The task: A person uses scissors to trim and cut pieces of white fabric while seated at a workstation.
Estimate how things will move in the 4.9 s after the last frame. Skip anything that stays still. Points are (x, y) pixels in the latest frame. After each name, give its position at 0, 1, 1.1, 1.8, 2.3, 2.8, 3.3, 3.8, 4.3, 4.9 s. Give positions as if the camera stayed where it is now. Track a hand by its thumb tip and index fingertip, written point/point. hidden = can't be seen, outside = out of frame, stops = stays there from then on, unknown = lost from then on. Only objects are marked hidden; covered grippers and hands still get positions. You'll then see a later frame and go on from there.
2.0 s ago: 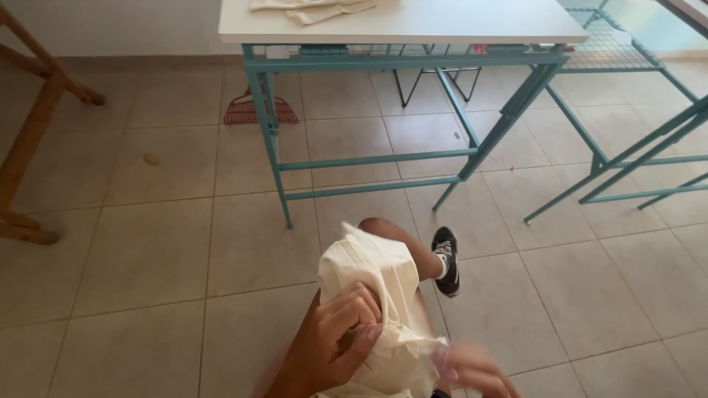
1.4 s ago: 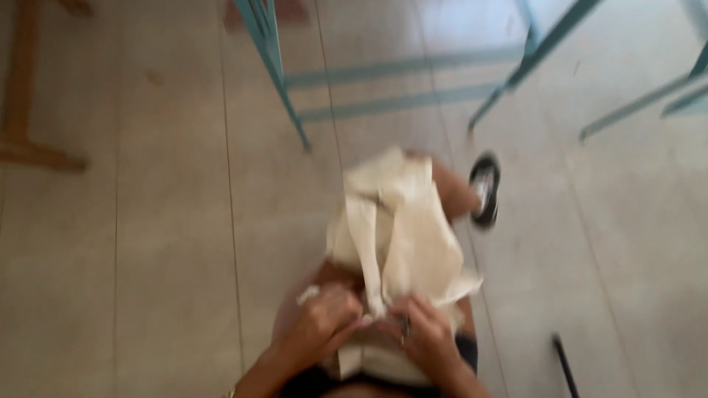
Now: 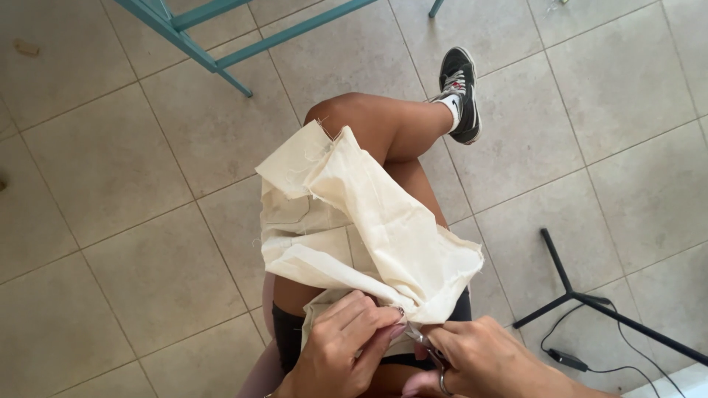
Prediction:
large off-white fabric piece: (371, 238) (372, 238) (373, 240) (375, 237) (370, 239) (368, 240) (367, 240) (360, 252) (378, 253) (404, 235)
small metal scissors: (429, 348) (482, 314) (477, 318) (438, 354) (439, 350) (441, 351) (441, 346) (466, 335) (528, 343) (435, 350)
left hand: (399, 322)/(397, 323) (386, 326)/(390, 328) (386, 326)/(385, 331) (399, 329)/(402, 325) (403, 336)/(403, 334) (403, 337)/(402, 333) (399, 338)/(406, 336) (383, 344)/(385, 344) (406, 336)/(402, 335) (424, 336)/(424, 331)
right hand: (405, 396)/(431, 356) (429, 312)/(440, 310) (424, 319)/(435, 318) (408, 389)/(431, 341) (411, 387)/(432, 344) (413, 388)/(436, 349) (410, 375)/(431, 366) (414, 326)/(425, 324) (458, 309)/(481, 296) (396, 367)/(423, 331)

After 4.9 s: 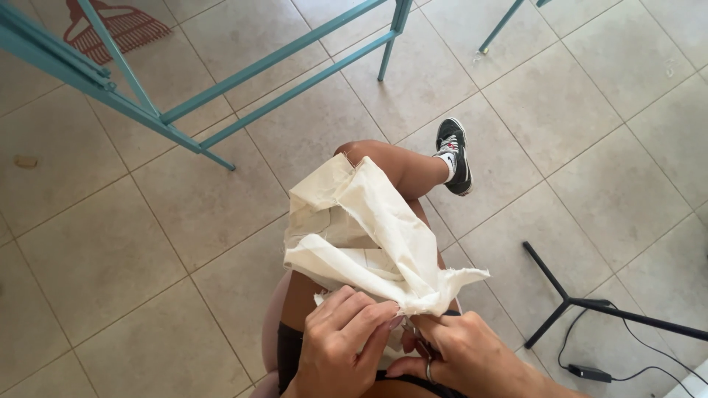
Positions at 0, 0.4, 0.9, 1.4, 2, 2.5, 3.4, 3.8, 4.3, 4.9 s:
large off-white fabric piece: (371, 243) (366, 245) (354, 250) (349, 255) (360, 249) (361, 249) (364, 274) (380, 286) (400, 297) (359, 260)
small metal scissors: (421, 346) (426, 342) (447, 316) (453, 311) (418, 353) (422, 350) (480, 306) (505, 315) (565, 325) (406, 269)
left hand: (393, 313)/(394, 311) (395, 313)/(397, 313) (393, 319)/(396, 316) (400, 327)/(382, 329) (385, 319)/(386, 320) (387, 320)/(390, 323) (360, 330)/(341, 364) (369, 330)/(356, 204) (358, 245)/(345, 258) (350, 260)/(323, 267)
right hand: (390, 370)/(408, 332) (394, 367)/(414, 333) (402, 323)/(419, 311) (402, 318)/(413, 317) (386, 384)/(403, 336) (389, 371)/(404, 350) (430, 305)/(435, 303) (456, 328)/(462, 321) (510, 301)/(512, 306) (377, 265)/(380, 272)

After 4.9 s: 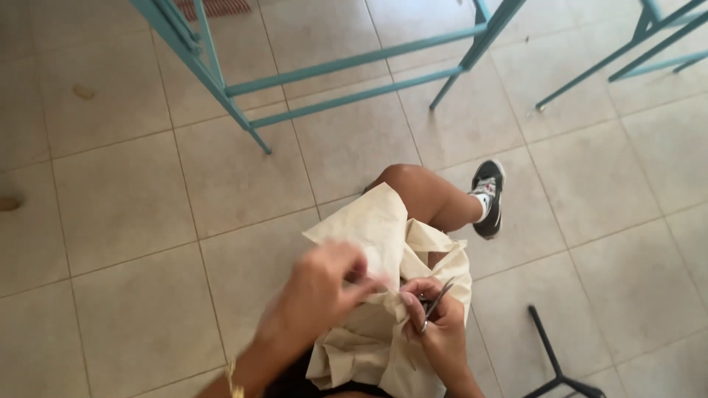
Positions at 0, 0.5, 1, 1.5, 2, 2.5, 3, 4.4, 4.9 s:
large off-white fabric piece: (387, 282) (379, 265) (388, 254) (396, 258) (404, 260) (401, 258) (422, 267) (402, 264) (402, 268)
small metal scissors: (433, 305) (437, 296) (399, 351) (400, 352) (404, 352) (396, 347) (444, 329) (401, 363) (402, 361)
left hand: (384, 281)/(357, 280) (381, 286)/(385, 287) (385, 295)/(391, 294) (392, 300)/(396, 302) (395, 303)/(400, 306) (394, 303)/(398, 305) (398, 315)/(400, 312) (391, 312)/(394, 317) (390, 313)/(394, 319)
right hand: (405, 293)/(405, 300) (410, 285)/(415, 277) (361, 380)/(396, 353) (361, 376)/(402, 355) (364, 375)/(399, 357) (362, 373)/(392, 351) (405, 319)/(420, 317) (360, 387)/(400, 374) (365, 379)/(394, 363)

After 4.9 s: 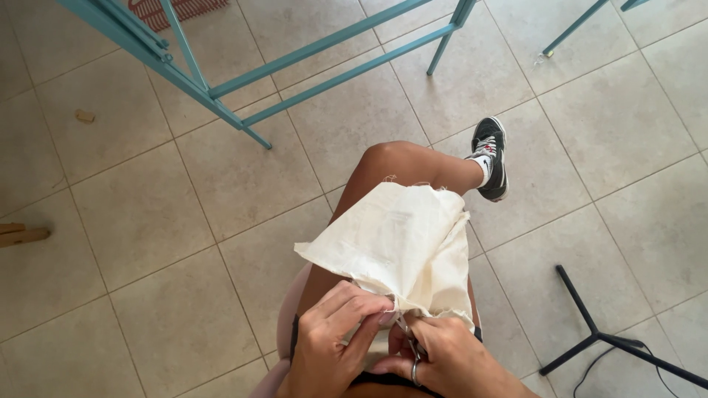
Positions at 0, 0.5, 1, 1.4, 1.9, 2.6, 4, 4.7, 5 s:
large off-white fabric piece: (398, 254) (400, 255) (405, 271) (403, 271) (402, 269) (407, 263) (413, 261) (392, 275) (392, 285)
small metal scissors: (413, 345) (421, 342) (473, 300) (465, 312) (461, 319) (420, 351) (453, 328) (472, 300) (449, 300)
left hand: (382, 305)/(388, 311) (390, 311)/(396, 313) (375, 312)/(379, 302) (398, 310)/(394, 312) (393, 315)/(393, 313) (390, 319)/(397, 318) (391, 325)/(398, 319) (371, 276)/(322, 190) (367, 216)/(374, 207)
right hand: (377, 367)/(405, 348) (385, 356)/(400, 353) (424, 303)/(440, 295) (418, 311)/(434, 312) (422, 306)/(437, 309) (385, 393)/(417, 362) (406, 318)/(420, 314) (440, 296)/(443, 303) (418, 305)/(418, 300)

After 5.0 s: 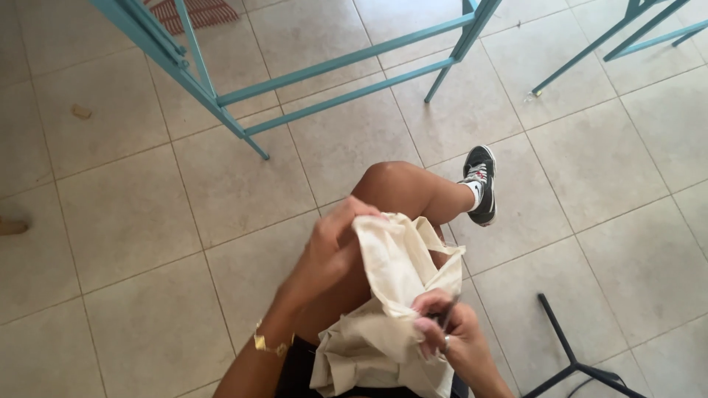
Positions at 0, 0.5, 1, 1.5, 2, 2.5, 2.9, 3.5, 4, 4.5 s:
large off-white fabric piece: (393, 298) (394, 255) (388, 256) (400, 259) (398, 261) (398, 264) (396, 280) (400, 274) (402, 266) (402, 267)
small metal scissors: (445, 317) (416, 291) (429, 299) (395, 340) (395, 341) (415, 343) (451, 320) (450, 322) (389, 346) (394, 344)
left hand: (376, 229)/(382, 221) (386, 288)/(357, 281) (370, 285)/(370, 281) (388, 292)/(391, 291) (383, 299)/(385, 299) (378, 311)/(382, 306) (365, 308)/(369, 300) (378, 303)/(383, 301) (381, 307)/(385, 311) (388, 313)/(391, 315)
right hand: (415, 321)/(415, 316) (383, 285)/(387, 280) (394, 288)/(398, 286) (361, 377)/(388, 345) (359, 372)/(385, 346) (378, 357)/(396, 347) (403, 311)/(419, 303) (409, 308)/(427, 305) (356, 360)/(378, 342) (360, 362)/(383, 346)

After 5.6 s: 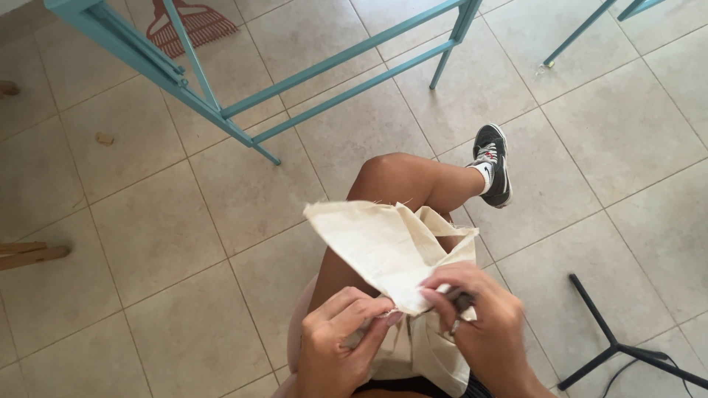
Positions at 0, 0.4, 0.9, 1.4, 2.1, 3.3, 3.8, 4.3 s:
large off-white fabric piece: (404, 265) (405, 263) (404, 264) (401, 265) (400, 269) hidden (352, 323) (394, 306)
small metal scissors: (459, 304) (416, 349) (420, 346) (447, 334) (406, 277) hidden hidden hidden
left hand: (397, 311)/(394, 310) (391, 311)/(395, 313) (396, 314)/(398, 317) (394, 316)/(396, 315) (367, 348)/(383, 333) outside (386, 147)/(370, 91) (366, 248)/(354, 237)
right hand: (424, 288)/(433, 289) (380, 377)/(410, 355) (385, 371)/(411, 354) (405, 320)/(416, 308) (399, 281)/(371, 286) unknown

